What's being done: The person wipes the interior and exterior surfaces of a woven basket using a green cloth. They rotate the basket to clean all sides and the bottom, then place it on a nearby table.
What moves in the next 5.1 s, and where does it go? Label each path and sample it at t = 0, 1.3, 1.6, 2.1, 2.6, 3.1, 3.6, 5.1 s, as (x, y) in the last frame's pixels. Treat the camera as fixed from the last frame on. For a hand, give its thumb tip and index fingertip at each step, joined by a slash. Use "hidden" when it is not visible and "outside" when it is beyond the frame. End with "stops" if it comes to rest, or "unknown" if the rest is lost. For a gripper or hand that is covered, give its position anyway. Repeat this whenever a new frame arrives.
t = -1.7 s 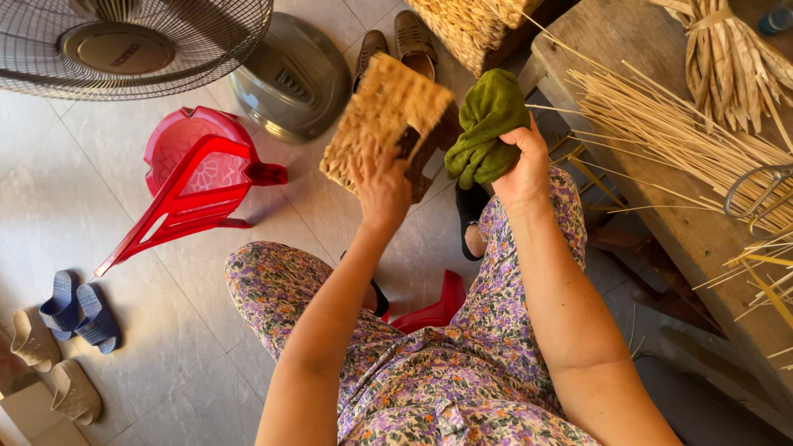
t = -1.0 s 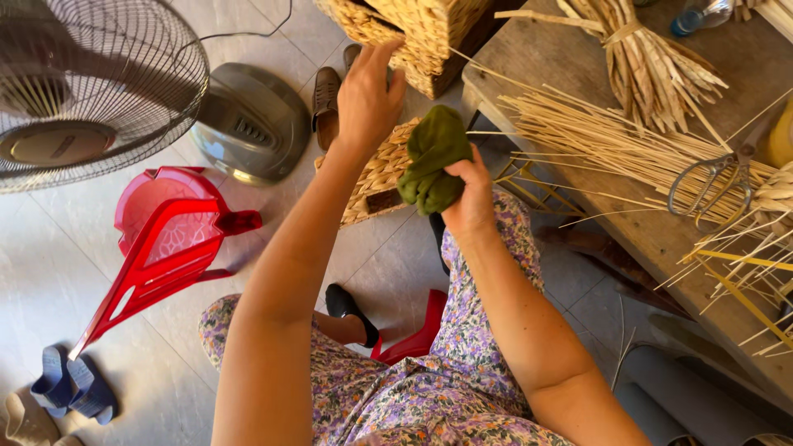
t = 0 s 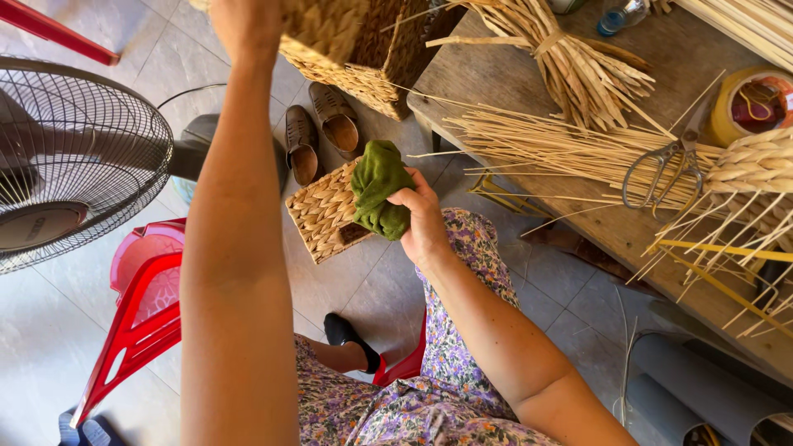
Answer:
green cloth: (380, 188) (371, 214) (377, 241) (388, 298) outside (296, 412) outside outside
rectangular woven basket with handles: (312, 25) (280, 388) (288, 386) (265, 416) (271, 416) (276, 411) (292, 383) (293, 378)
left hand: outside outside outside (177, 431)/(197, 417) (184, 428)/(204, 413) (177, 428)/(210, 414) (180, 406)/(214, 398) (183, 404)/(216, 394)
right hand: (392, 195)/(391, 171) (382, 239)/(362, 224) (371, 249)/(352, 245) (413, 310)/(387, 269) outside (323, 406)/(289, 410) outside outside

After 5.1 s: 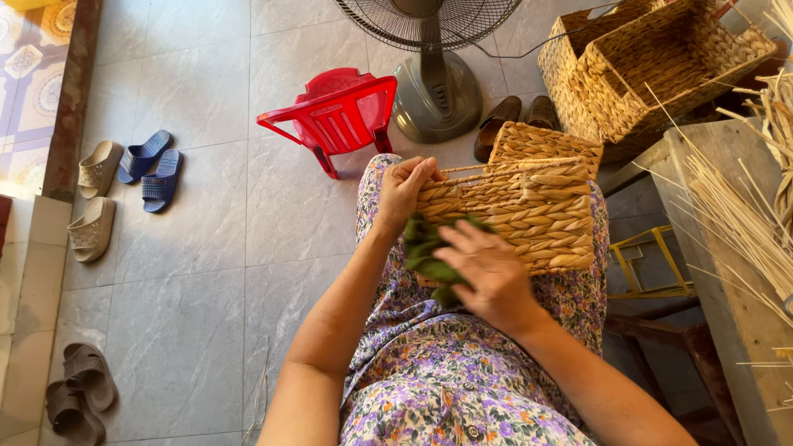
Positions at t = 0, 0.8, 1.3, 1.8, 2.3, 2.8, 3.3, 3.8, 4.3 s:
green cloth: (434, 251) (430, 244) (442, 240) (535, 239) (410, 242) (520, 224) (457, 246) (432, 244) (525, 234)
right hand: (454, 278)/(443, 249) (451, 276)/(438, 245) (450, 283)/(440, 245) (548, 255)/(547, 233) (420, 282)/(404, 248) (524, 252)/(525, 226) (476, 268)/(468, 242) (441, 280)/(430, 245) (540, 254)/(538, 227)

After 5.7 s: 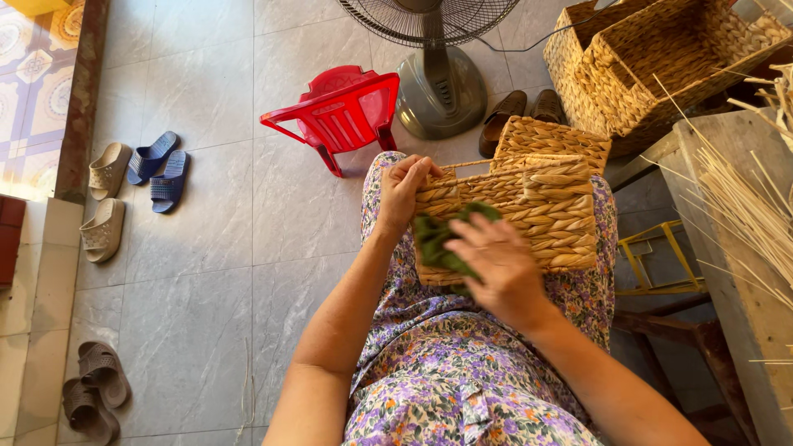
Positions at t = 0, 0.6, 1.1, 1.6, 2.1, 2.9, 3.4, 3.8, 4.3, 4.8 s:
green cloth: (444, 239) (421, 246) (558, 231) (431, 253) (526, 221) (522, 218) (453, 240) (510, 220) (494, 237) (520, 199)
right hand: (464, 273)/(453, 242) (437, 291)/(420, 255) (575, 259)/(573, 234) (440, 293)/(422, 263) (526, 253)/(526, 224) (525, 244)/(531, 220) (466, 268)/(456, 239) (508, 251)/(513, 221) (509, 257)/(503, 233) (529, 236)/(527, 208)

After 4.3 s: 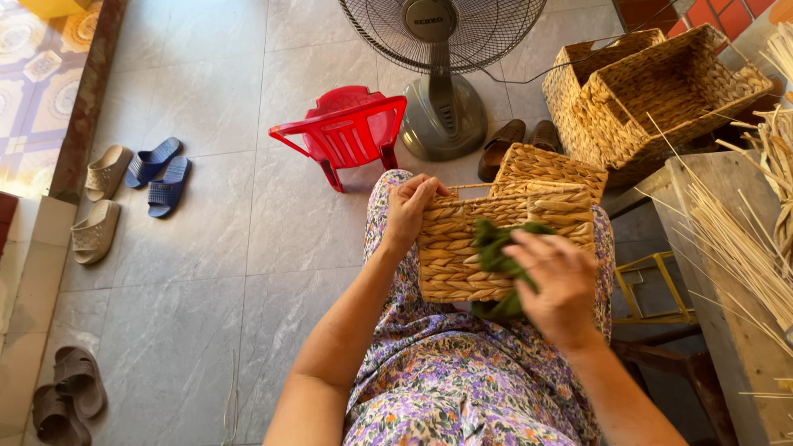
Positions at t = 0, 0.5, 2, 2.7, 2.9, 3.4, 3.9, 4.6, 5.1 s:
green cloth: (501, 251) (526, 216) (479, 253) (544, 255) (474, 273) (591, 283) (578, 300) (640, 272) (686, 252)
rectangular woven basket with handles: (506, 243) (500, 244) (505, 244) (504, 249) (503, 247) (507, 256) (489, 256) (575, 250) (527, 240)
left hand: (434, 177)/(444, 193) (430, 178)/(442, 193) (429, 179)/(440, 193) (436, 180)/(445, 195) (432, 181)/(441, 196) (452, 190)/(453, 201) (581, 206)/(543, 209) (421, 157)/(424, 179) (417, 160)/(412, 179)
right hand: (514, 271)/(511, 248) (534, 252)/(533, 225) (465, 281)/(456, 252) (541, 284)/(541, 262) (460, 312)/(445, 281) (615, 290)/(615, 266) (595, 291)/(600, 264) (716, 267)/(725, 235) (691, 254)/(703, 232)

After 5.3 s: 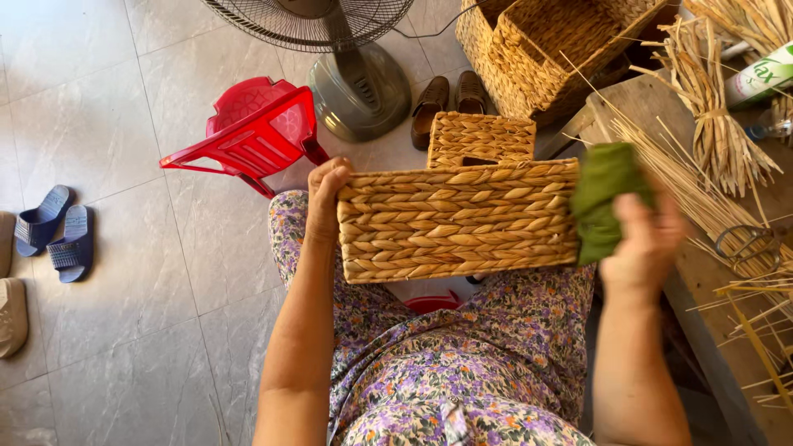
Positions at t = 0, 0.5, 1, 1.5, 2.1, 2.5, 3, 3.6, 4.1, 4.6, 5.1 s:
green cloth: (607, 198) (451, 213) (458, 214) (519, 183) (402, 236) (512, 201) (430, 233) (541, 196) (412, 187) (556, 179) (397, 222)
left hand: (340, 168)/(339, 184) (346, 169)/(341, 188) (344, 166)/(340, 186) (343, 164)/(338, 185) (332, 167)/(336, 185) (335, 168)/(342, 183) (335, 163)/(339, 179) (335, 164)/(344, 177) (329, 163)/(341, 174) (334, 164)/(346, 177) (340, 164)/(356, 179)
right hand: (626, 197)/(635, 166) (432, 236)/(407, 222) (415, 246)/(405, 214) (496, 210)/(494, 189) (351, 278)/(338, 248) (494, 235)/(492, 213) (382, 277)/(372, 251) (524, 224)/(522, 208) (377, 231)/(361, 206) (526, 212)/(522, 194) (373, 275)/(354, 258)

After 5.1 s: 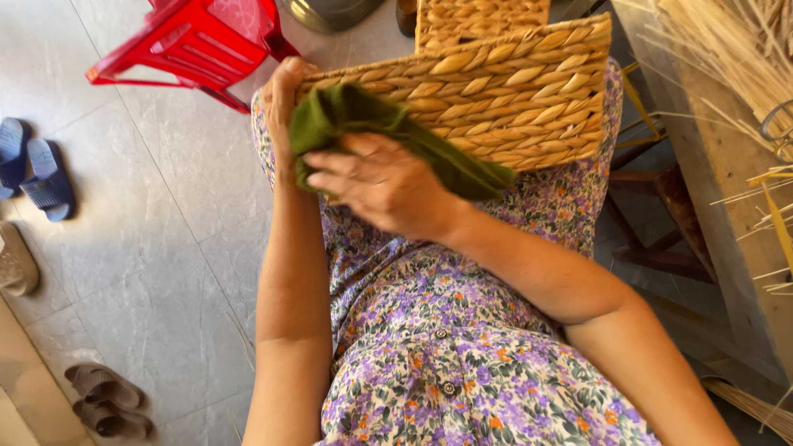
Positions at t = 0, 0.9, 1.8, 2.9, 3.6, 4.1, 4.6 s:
green cloth: (365, 130) (354, 157) (407, 128) (368, 142) (504, 70) (411, 114) (518, 105)
left hand: (288, 65)/(314, 83) (279, 70)/(305, 86) (284, 67)/(309, 79) (284, 63)/(298, 80) (286, 58)/(304, 69) (286, 69)/(309, 81) (292, 73)/(312, 84)
right hand: (348, 198)/(320, 180) (329, 221)/(300, 212) (353, 179)/(326, 153) (314, 187)/(277, 165) (462, 115)/(456, 83) (409, 168)/(389, 140) (468, 144)/(463, 116)

